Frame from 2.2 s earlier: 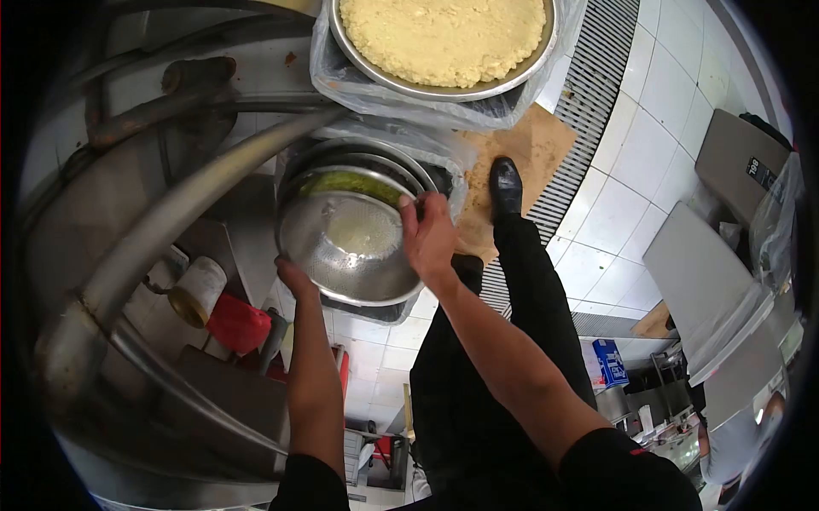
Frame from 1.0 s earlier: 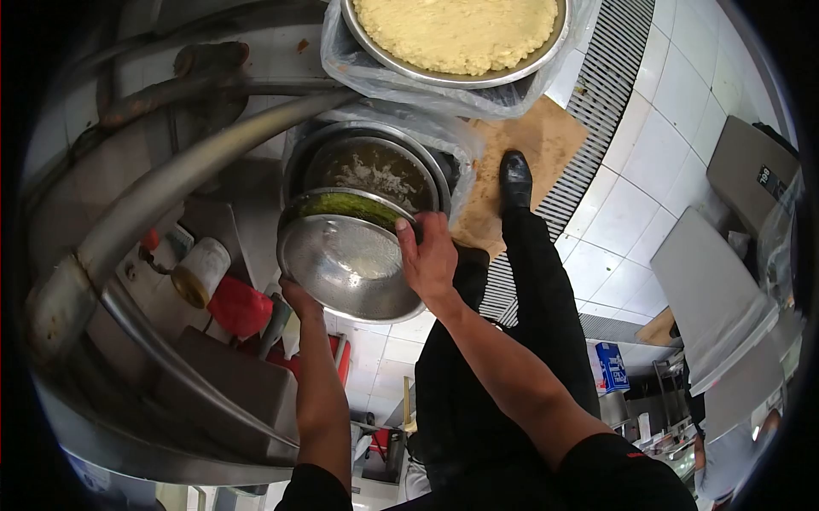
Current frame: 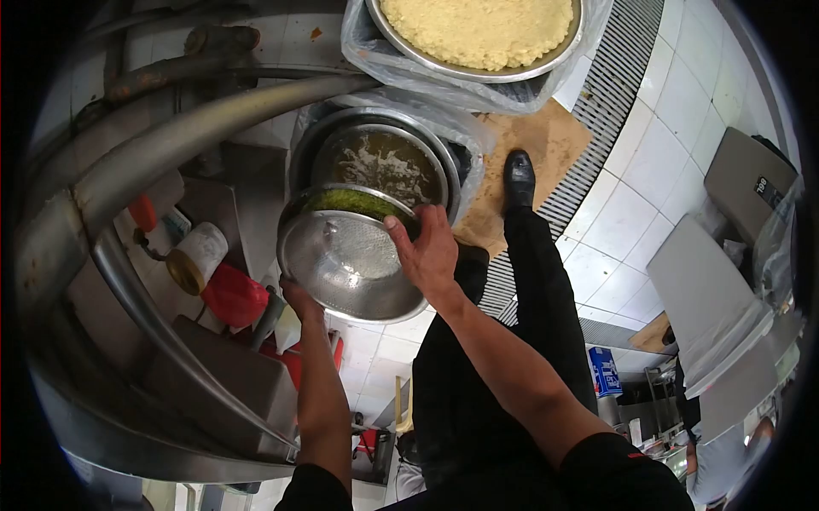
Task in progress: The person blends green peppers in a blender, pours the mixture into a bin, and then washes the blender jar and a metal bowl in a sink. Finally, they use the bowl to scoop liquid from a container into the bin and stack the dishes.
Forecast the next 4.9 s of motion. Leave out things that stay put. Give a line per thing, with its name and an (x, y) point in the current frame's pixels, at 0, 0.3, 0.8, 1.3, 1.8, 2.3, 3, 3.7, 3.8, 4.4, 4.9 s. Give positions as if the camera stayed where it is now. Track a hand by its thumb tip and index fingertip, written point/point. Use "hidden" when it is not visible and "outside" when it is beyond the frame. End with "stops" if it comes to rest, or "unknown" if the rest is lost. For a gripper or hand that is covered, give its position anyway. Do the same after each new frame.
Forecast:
shiny steel bowl: (351, 264) (344, 284) (335, 313) (344, 291) (348, 284) (357, 265) (357, 264) (364, 281) (379, 275) (390, 287) (354, 323)
steel colander with green pepper pulp: (352, 247) (345, 267) (337, 298) (345, 277) (349, 273) (357, 254) (359, 252) (364, 268) (378, 262) (388, 272) (358, 312)
medium steel bowl: (379, 180) (379, 180) (379, 180) (379, 180) (379, 180) (379, 180) (379, 180) (379, 180) (379, 180) (379, 180) (369, 212)
left hand: (285, 268)/(293, 259) (286, 279)/(295, 267) (282, 301)/(283, 292) (278, 279)/(288, 273) (281, 281)/(289, 279) (292, 257)/(300, 259) (286, 252)/(297, 254) (280, 282)/(299, 278) (294, 274)/(312, 267) (338, 302)/(339, 290) (353, 375)/(350, 351)
right hand: (389, 218)/(416, 212) (380, 243)/(408, 233) (368, 293)/(391, 287) (379, 264)/(404, 264) (372, 255)/(401, 250) (387, 235)/(414, 236) (387, 238)/(414, 243) (395, 256)/(423, 240) (419, 251)/(442, 230) (418, 254)/(438, 237) (399, 193)/(405, 182)

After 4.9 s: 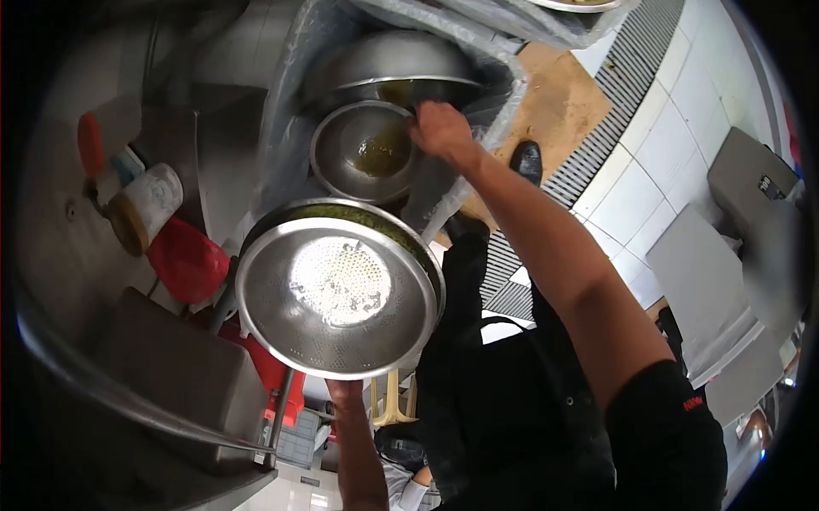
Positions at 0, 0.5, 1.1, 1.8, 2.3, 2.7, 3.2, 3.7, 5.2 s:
shiny steel bowl: (337, 296) (319, 328) (323, 318) (307, 334) (313, 320) (319, 299) (360, 136) (356, 117) (358, 117)
steel colander with green pepper pulp: (342, 281) (328, 309) (332, 296) (319, 311) (324, 299) (330, 280) (372, 130) (363, 119) (372, 129)
medium steel bowl: (366, 151) (346, 154) (367, 105) (373, 125) (372, 126) (359, 119) hidden hidden hidden
large steel basin: (399, 73) (399, 73) (383, 70) (366, 87) (390, 117) (382, 110) stops
left hand: (335, 365)/(330, 333) (335, 390)/(334, 360) (325, 388)/(336, 355) (323, 393)/(334, 364) (332, 388)/(336, 358) (324, 371)/(333, 343) (326, 212)/(334, 200) (235, 164)/(259, 156) (232, 106)/(254, 106)
right hand: (411, 123)/(419, 113) (372, 157)/(358, 143) (409, 86)/(405, 77) (394, 45)/(378, 29) (481, 111)/(491, 114) (517, 85)/(534, 78) (463, 74)/(464, 82) (465, 53)/(464, 68) (474, 68)/(486, 71)

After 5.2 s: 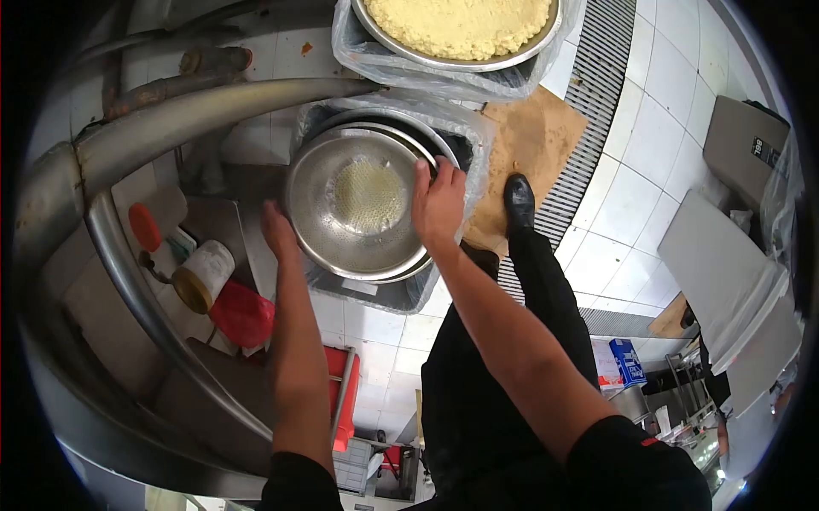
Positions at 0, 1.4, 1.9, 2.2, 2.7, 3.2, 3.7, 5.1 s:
shiny steel bowl: (358, 204) (366, 212) (344, 225) (335, 276) (381, 219) (378, 215) (379, 213) (354, 209)
left hand: (264, 200)/(280, 195) (288, 217)/(293, 225) (280, 231)/(280, 238) (277, 275)/(280, 281) (293, 228)/(303, 228) (298, 234)/(302, 236) (297, 236)/(300, 240) (289, 222)/(295, 224)
right hand: (426, 160)/(439, 155) (406, 153)/(429, 158) (391, 189)/(403, 188) (380, 245)/(391, 245) (435, 164)/(447, 171) (422, 155)/(442, 171) (423, 155)/(442, 172) (393, 151)/(410, 149)

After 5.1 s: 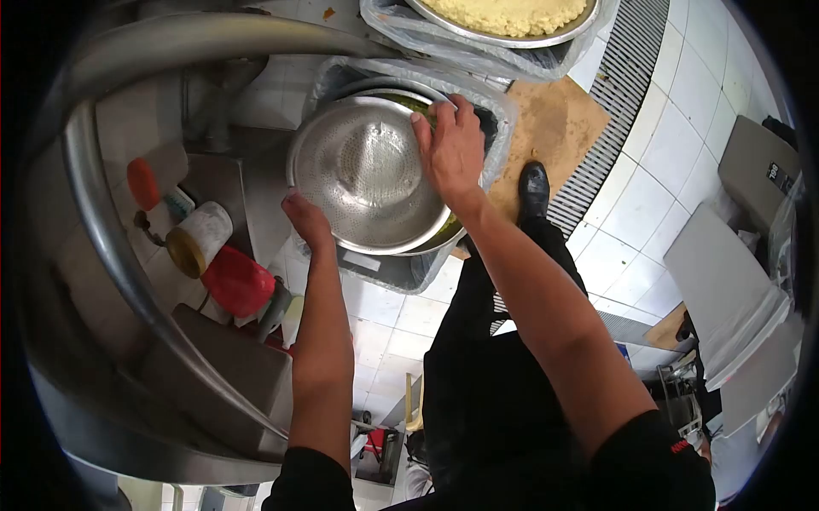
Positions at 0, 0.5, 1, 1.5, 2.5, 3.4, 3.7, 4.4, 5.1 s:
shiny steel bowl: (367, 175) (374, 167) (375, 166) (375, 166) (394, 187) (400, 182) (399, 182) (380, 201) (381, 157)
left hand: (295, 185)/(301, 189) (295, 193)/(308, 192) (290, 194)/(306, 199) (291, 191)/(308, 198) (309, 183)/(314, 194) (309, 194)/(316, 200) (307, 193)/(315, 200) (296, 194)/(307, 207) (285, 140)/(298, 140)
right hand: (418, 113)/(435, 114) (405, 100)/(443, 104) (403, 101)/(442, 103) (402, 104)/(442, 104) (440, 126)/(458, 129) (440, 118)/(465, 130) (440, 118)/(464, 131) (435, 155)/(447, 163) (438, 104)/(461, 115)

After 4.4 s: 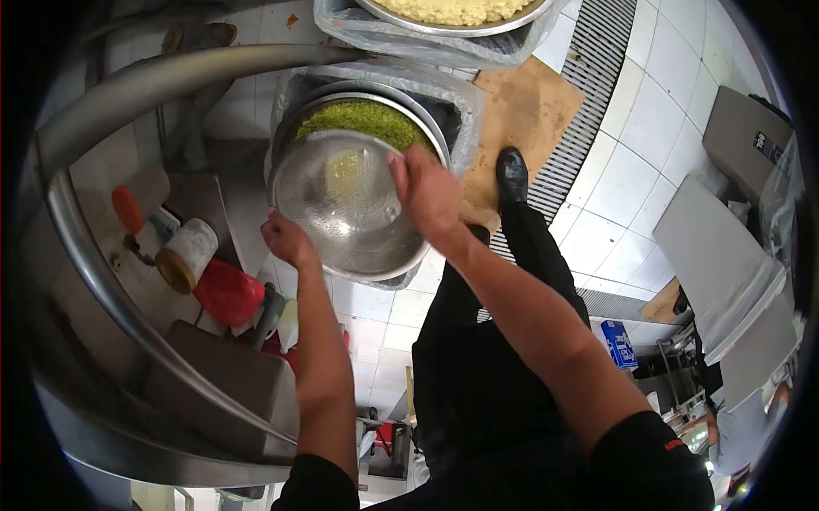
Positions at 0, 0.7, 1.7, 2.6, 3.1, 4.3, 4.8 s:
shiny steel bowl: (348, 204) (347, 161) (346, 164) (368, 180) (360, 174) (360, 230) (374, 212)
steel colander with green pepper pulp: (362, 175) (362, 175) (362, 175) (362, 171) (350, 166) (356, 229) (370, 211)
left hand: (270, 205)/(283, 216) (255, 153)/(270, 151) (260, 158)/(269, 169) (288, 193)/(293, 205) (274, 196)/(283, 204) (280, 234)/(283, 249) (290, 209)/(289, 226)
right hand: (393, 155)/(408, 162) (395, 103)/(420, 111) (391, 113)/(410, 111) (398, 117)/(426, 121) (388, 113)/(417, 116) (395, 184)/(424, 183) (422, 161)/(447, 167)

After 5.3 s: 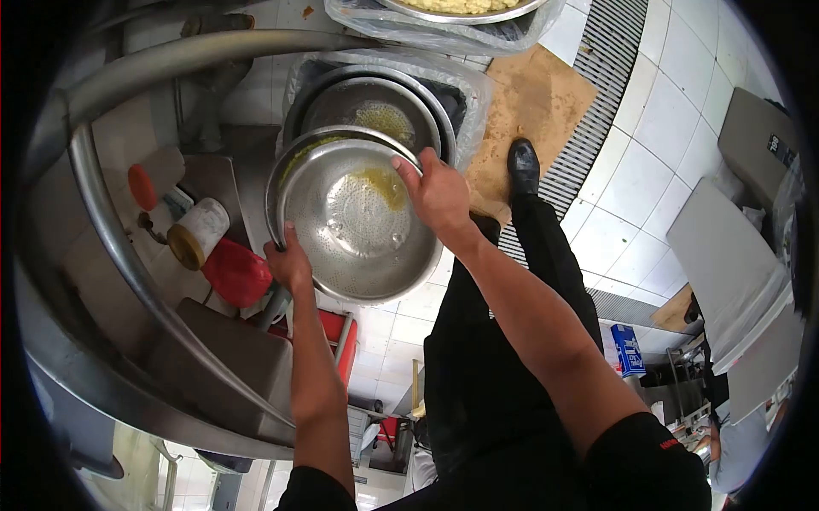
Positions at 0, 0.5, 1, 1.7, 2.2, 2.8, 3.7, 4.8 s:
shiny steel bowl: (358, 220) (378, 203) (380, 213) (354, 174) (358, 179) (394, 182) hidden (212, 437)
steel colander with green pepper pulp: (352, 211) (365, 197) (369, 207) (364, 155) (363, 150) (363, 150) (363, 150) hidden
chrome faucet handle: hidden hidden hidden hidden hidden hidden (169, 462) (180, 425)
left hand: (289, 218)/(280, 240) (304, 208)/(300, 226) (312, 223)/(308, 237) (317, 185)/(300, 190) (376, 288)/(377, 285) (419, 298)/(421, 294) (315, 477)/(325, 471) (189, 423)/(183, 416)
right hand: (400, 157)/(426, 164) (413, 141)/(446, 147) (402, 153)/(435, 156) (406, 141)/(409, 127) (432, 165)/(435, 159) (473, 185)/(469, 177) unknown

